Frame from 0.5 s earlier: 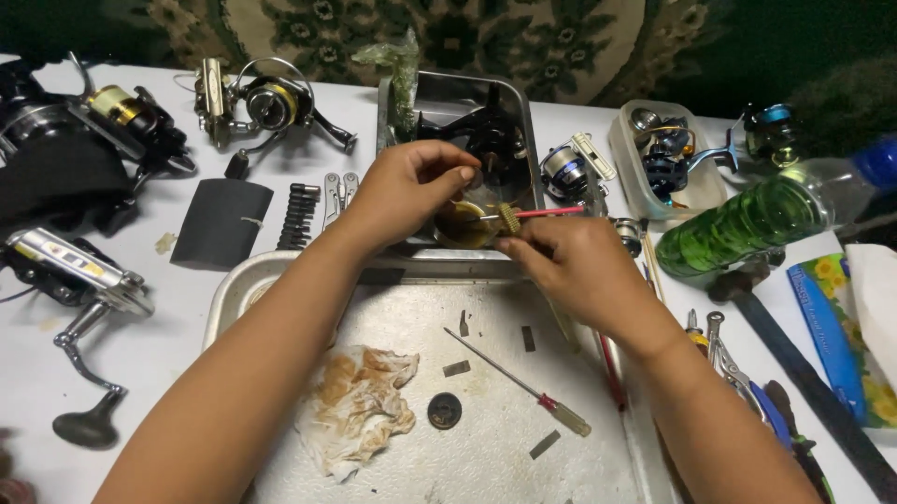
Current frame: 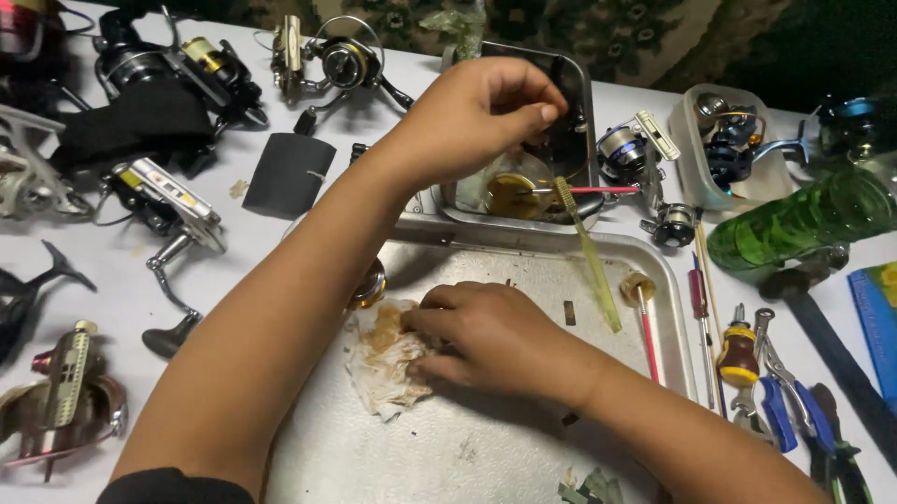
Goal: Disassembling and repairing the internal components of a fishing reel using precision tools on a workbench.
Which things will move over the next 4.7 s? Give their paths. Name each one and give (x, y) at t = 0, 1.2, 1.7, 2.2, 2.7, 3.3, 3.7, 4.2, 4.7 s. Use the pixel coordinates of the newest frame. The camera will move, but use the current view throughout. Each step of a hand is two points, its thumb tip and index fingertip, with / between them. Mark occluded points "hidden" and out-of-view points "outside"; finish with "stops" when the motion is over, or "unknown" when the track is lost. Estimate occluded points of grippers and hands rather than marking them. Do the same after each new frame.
stained white tissue: (388, 356) (549, 209) (513, 270) (507, 288) (508, 268) (512, 251) (571, 202) (538, 204) (553, 241)
tiny metal reel part: hidden (514, 226) (507, 231) (501, 237) (494, 242) (492, 234) (489, 233) hidden hidden
left hand: (551, 112)/(561, 115) (508, 221)/(512, 215) (513, 257)/(514, 260) (521, 254)/(522, 254) (481, 231)/(482, 229) (490, 228)/(487, 216) (494, 245)/(496, 234) (514, 251)/(519, 242) (532, 261)/(545, 255)
right hand: (417, 369)/(412, 327) (551, 220)/(547, 204) (523, 274)/(504, 262) (507, 269)/(500, 263) (516, 294)/(503, 291) (527, 278)/(514, 262) (582, 233)/(565, 218) (539, 251)/(516, 244) (565, 235)/(539, 211)

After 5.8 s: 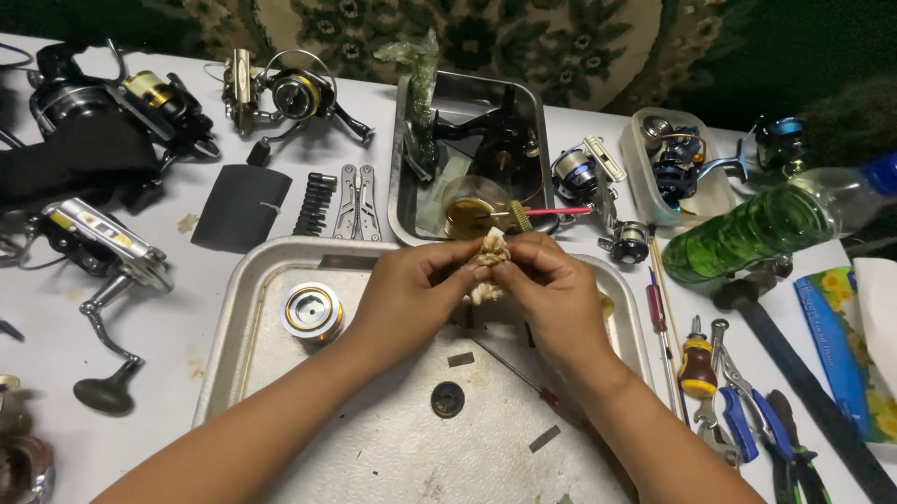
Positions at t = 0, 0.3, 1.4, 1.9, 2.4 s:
stained white tissue: (488, 266) (483, 267) (481, 274) (473, 281) (476, 295)
left hand: (486, 267)/(490, 237) (475, 268)/(480, 246) (471, 266)/(475, 237) (472, 274)/(474, 247) (470, 267)/(479, 261)

